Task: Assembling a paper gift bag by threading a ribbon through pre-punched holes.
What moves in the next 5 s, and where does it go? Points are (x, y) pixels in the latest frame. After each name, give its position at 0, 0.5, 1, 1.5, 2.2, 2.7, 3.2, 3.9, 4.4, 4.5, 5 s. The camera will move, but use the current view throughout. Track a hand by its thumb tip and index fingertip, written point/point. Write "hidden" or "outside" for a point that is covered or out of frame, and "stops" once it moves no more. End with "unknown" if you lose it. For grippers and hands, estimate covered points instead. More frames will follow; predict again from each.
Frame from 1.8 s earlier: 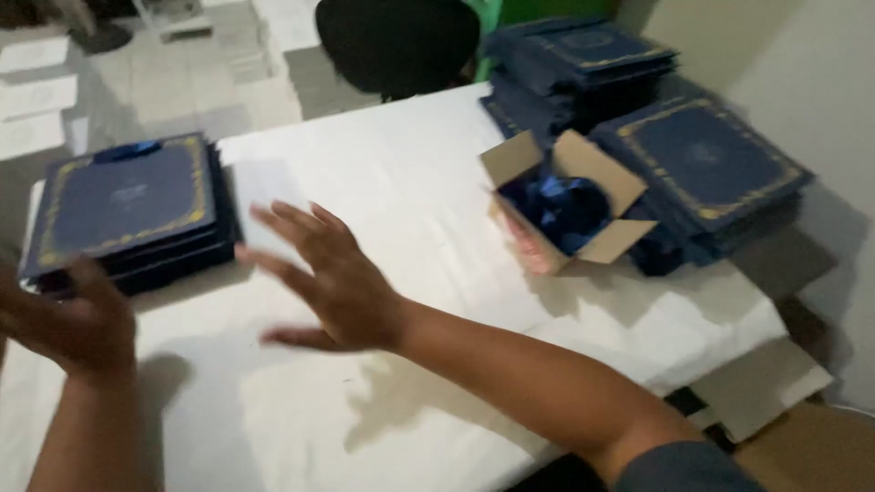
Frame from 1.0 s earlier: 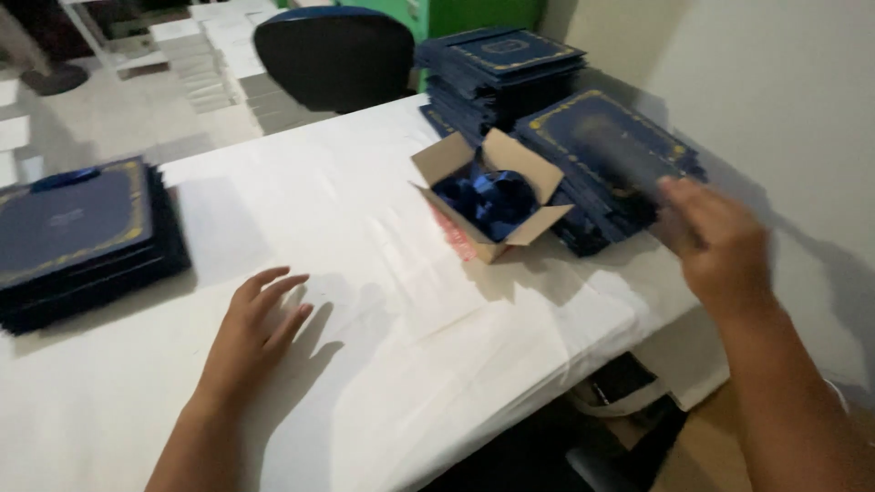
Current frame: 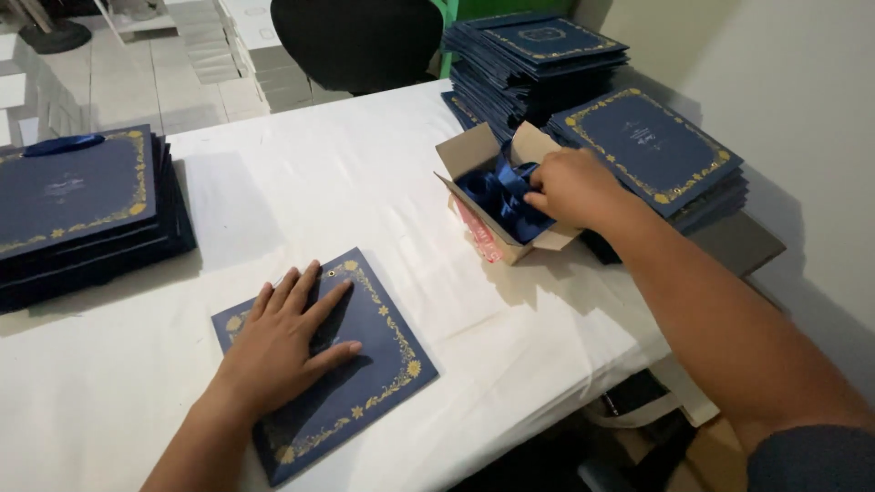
blue satin ribbon: (514, 175) (559, 155) (282, 192) (320, 300) (449, 322) (416, 299) (393, 283) (412, 270) (416, 266) stops
left hand: (359, 347)/(348, 279) (331, 318)/(323, 269) (226, 337)/(220, 261) (281, 277)/(278, 289) (302, 295)/(283, 310) (308, 303)/(297, 303) (314, 285)/(307, 300) (302, 290)/(301, 277) (302, 290)/(300, 276) (299, 287)/(301, 276) (308, 292)/(309, 283)
right hand: (527, 194)/(558, 207) (561, 116)/(575, 139) (370, 136)/(389, 187) (321, 323)/(331, 317) (584, 286)/(611, 275) (269, 355)/(256, 274) (305, 288)/(299, 274) (302, 285)/(301, 275) (321, 282)/(314, 292) stops

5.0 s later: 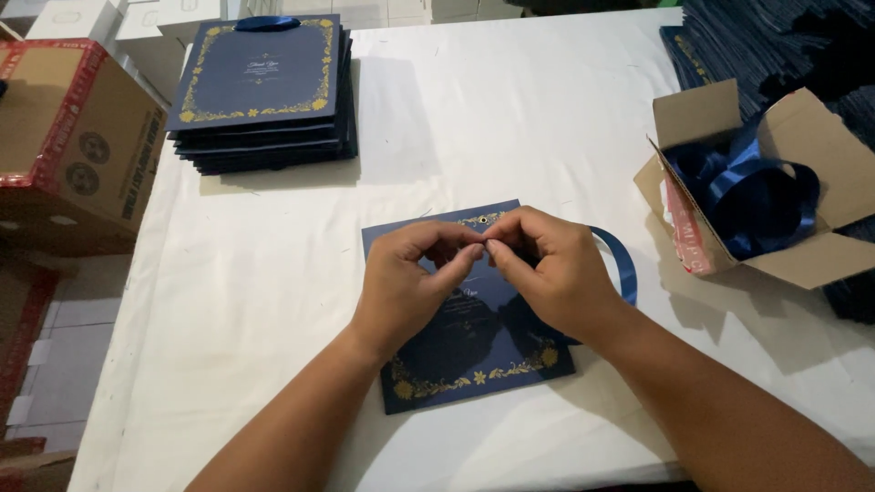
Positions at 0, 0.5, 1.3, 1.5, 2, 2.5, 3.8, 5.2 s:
navy paper gift bag with gold floral border: (466, 306) (466, 306) (466, 306) (466, 306) (466, 306) (463, 347) (477, 385) (474, 402)
blue satin ribbon: (621, 256) (617, 256) (616, 254) (614, 253) (568, 332) (616, 255) (605, 254) (516, 299)
left hand: (479, 247)/(482, 237) (462, 249)/(473, 241) (466, 249)/(471, 231) (468, 246)/(473, 247) (473, 233)/(464, 204) (456, 256)/(444, 243) (462, 282)/(476, 268) (440, 257)/(450, 239)
right hand: (492, 244)/(484, 244) (486, 248)/(476, 249) (486, 247)/(483, 248) (482, 248)/(478, 248) (498, 232)/(500, 237) (486, 261)/(497, 263) (477, 277)/(487, 285) (520, 323)/(521, 273)

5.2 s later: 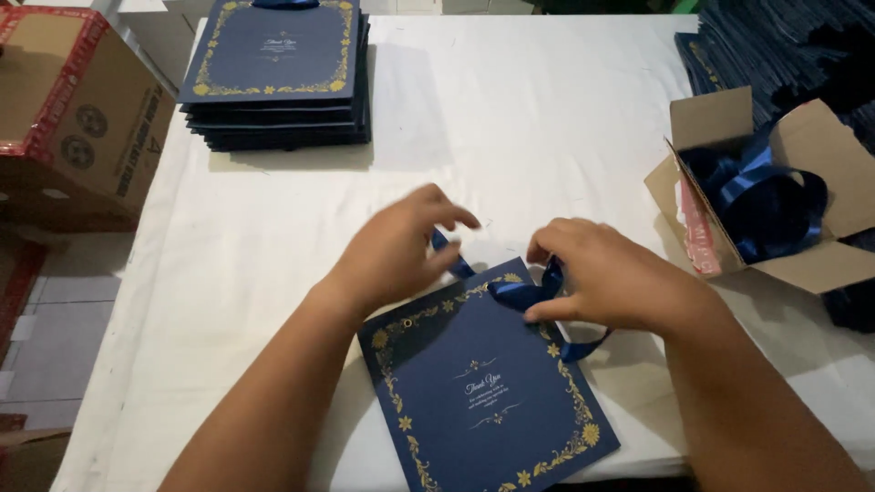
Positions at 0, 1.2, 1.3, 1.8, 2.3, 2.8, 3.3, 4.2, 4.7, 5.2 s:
navy paper gift bag with gold floral border: (485, 390) (481, 378) (481, 378) (498, 372) (556, 380) (555, 379) (563, 381) stops
blue satin ribbon: (530, 290) (489, 207) (483, 203) (374, 198) (565, 240) (452, 219) (543, 225) (518, 258) (514, 257) (507, 264)
left hand: (457, 244)/(467, 227) (475, 216)/(483, 213) (479, 215)/(483, 187) (265, 118)/(273, 93) (532, 320)/(553, 192) (413, 169)/(412, 134) (554, 349)/(573, 220) (508, 234)/(514, 218) (500, 235)/(513, 222) (488, 239)/(501, 231)
right hand: (533, 315)/(536, 265) (512, 243)/(503, 242) (494, 261)/(500, 247) (475, 329)/(459, 241) (569, 234)/(553, 195) (554, 242)/(554, 242) (564, 226)/(548, 184) (531, 225)/(528, 228) (528, 231)/(519, 229) (518, 234)/(508, 238)

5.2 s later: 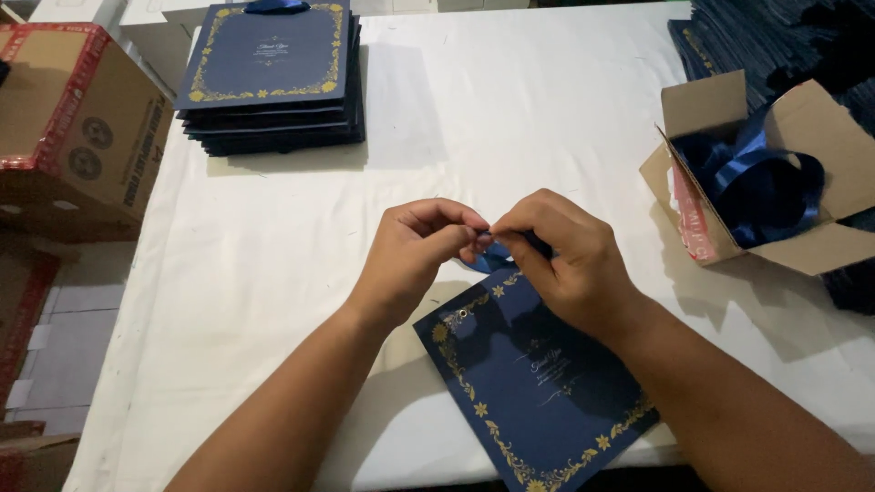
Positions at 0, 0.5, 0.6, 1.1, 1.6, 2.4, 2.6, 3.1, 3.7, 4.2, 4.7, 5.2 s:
navy paper gift bag with gold floral border: (545, 368) (545, 368) (545, 368) (545, 368) (545, 368) (549, 367) (548, 349) (539, 331) (540, 338) (559, 344) (559, 344) (547, 374)
blue satin ribbon: (492, 256) (502, 254) (495, 257) (493, 257) (493, 256) (495, 253) (501, 236) (533, 205) (533, 208) (523, 227) (532, 227) (453, 267)
left hand: (474, 232)/(487, 224) (482, 245)/(495, 230) (481, 242)/(495, 228) (488, 233)/(494, 224) (488, 232)/(495, 233) (454, 313)/(445, 307) (455, 285)/(452, 283) (468, 261)/(465, 261) (462, 258)/(472, 263) (464, 296)/(474, 288) (470, 296)/(479, 287) (420, 229)/(412, 213)
right hand: (501, 225)/(491, 230) (512, 215)/(498, 231) (500, 226)/(491, 234) (504, 230)/(500, 234) (498, 230)/(494, 231) (500, 240)/(500, 245) (495, 255)/(501, 259) (485, 262)/(495, 268) (485, 272)/(497, 277) (496, 291)/(493, 296) (479, 306)/(484, 278) (474, 341)/(495, 283)

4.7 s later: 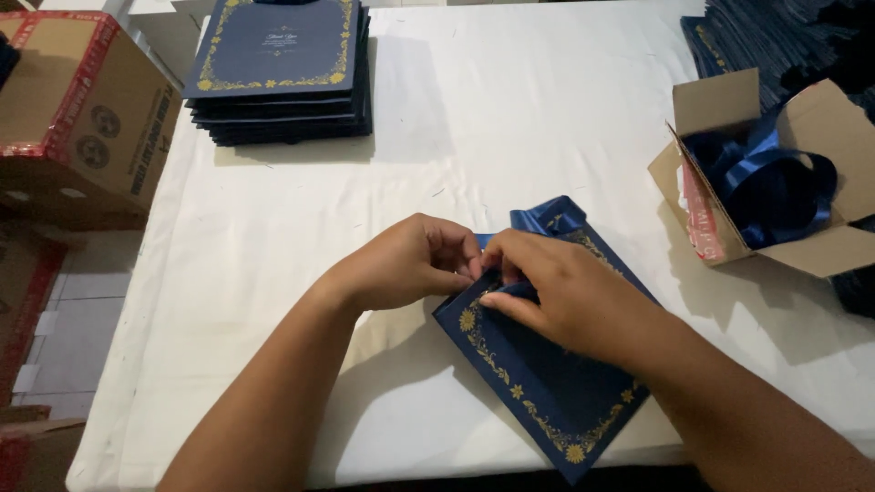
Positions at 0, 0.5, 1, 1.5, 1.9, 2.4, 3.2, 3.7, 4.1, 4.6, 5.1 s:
navy paper gift bag with gold floral border: (565, 342) (551, 371) (513, 373) (513, 373) (505, 364) (529, 338) (517, 366) (494, 356) (495, 372) stops
blue satin ribbon: (540, 223) (459, 262) (494, 273) (500, 273) (502, 260) (503, 227) (527, 279) (510, 279) (498, 272) (492, 266) (490, 260)
left hand: (476, 291)/(485, 282) (427, 223)/(419, 206) (436, 222)/(409, 236) (444, 250)/(428, 260) (458, 245)/(442, 257) (462, 216)/(456, 225) (479, 237)/(476, 245) (464, 232)/(464, 231) (461, 215)/(455, 221) (456, 217)/(426, 236) (446, 231)/(435, 239)
right hand: (485, 301)/(491, 273) (478, 336)/(501, 278) (548, 207)/(552, 206) (529, 229)/(556, 239) (567, 252)/(561, 242) (556, 210)/(542, 192) (512, 253)/(512, 253) (505, 231)/(511, 238) (515, 222)/(511, 229) (536, 218)/(551, 233) (510, 246)/(519, 250)

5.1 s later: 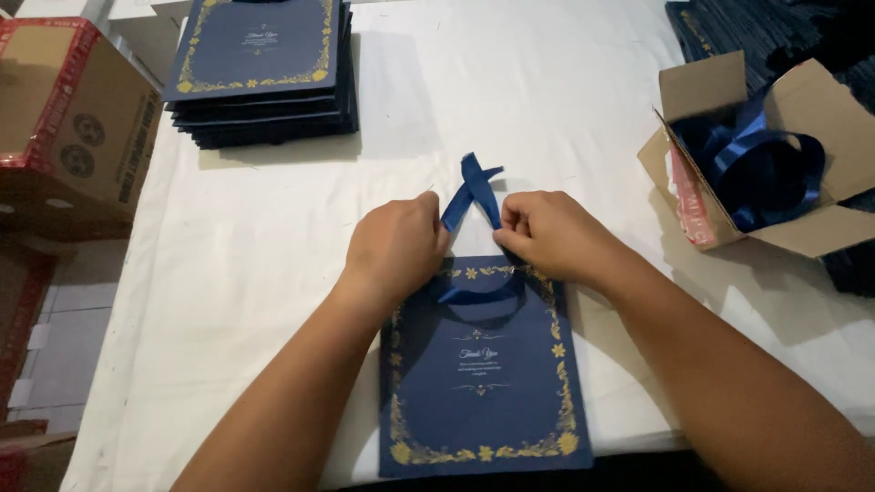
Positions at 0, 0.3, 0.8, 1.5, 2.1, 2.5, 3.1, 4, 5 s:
blue satin ribbon: (481, 253) (480, 249) (476, 248) (470, 239) (469, 227) (471, 227) (480, 228) (475, 232) (462, 231)
left hand: (436, 226)/(426, 234) (433, 216)/(428, 224) (446, 199)/(425, 204) (430, 176)/(428, 155) (446, 166)/(461, 175) (454, 171)/(464, 184) (438, 159)/(449, 151) (467, 176)/(472, 174) (439, 159)/(444, 153)
right hand: (502, 238)/(510, 242) (501, 209)/(510, 216) (526, 178)/(524, 205) (474, 193)/(482, 151) (470, 175)/(464, 182) (463, 174)/(463, 157) (472, 165)/(463, 172) (460, 186)/(454, 188) (453, 199)/(454, 195)

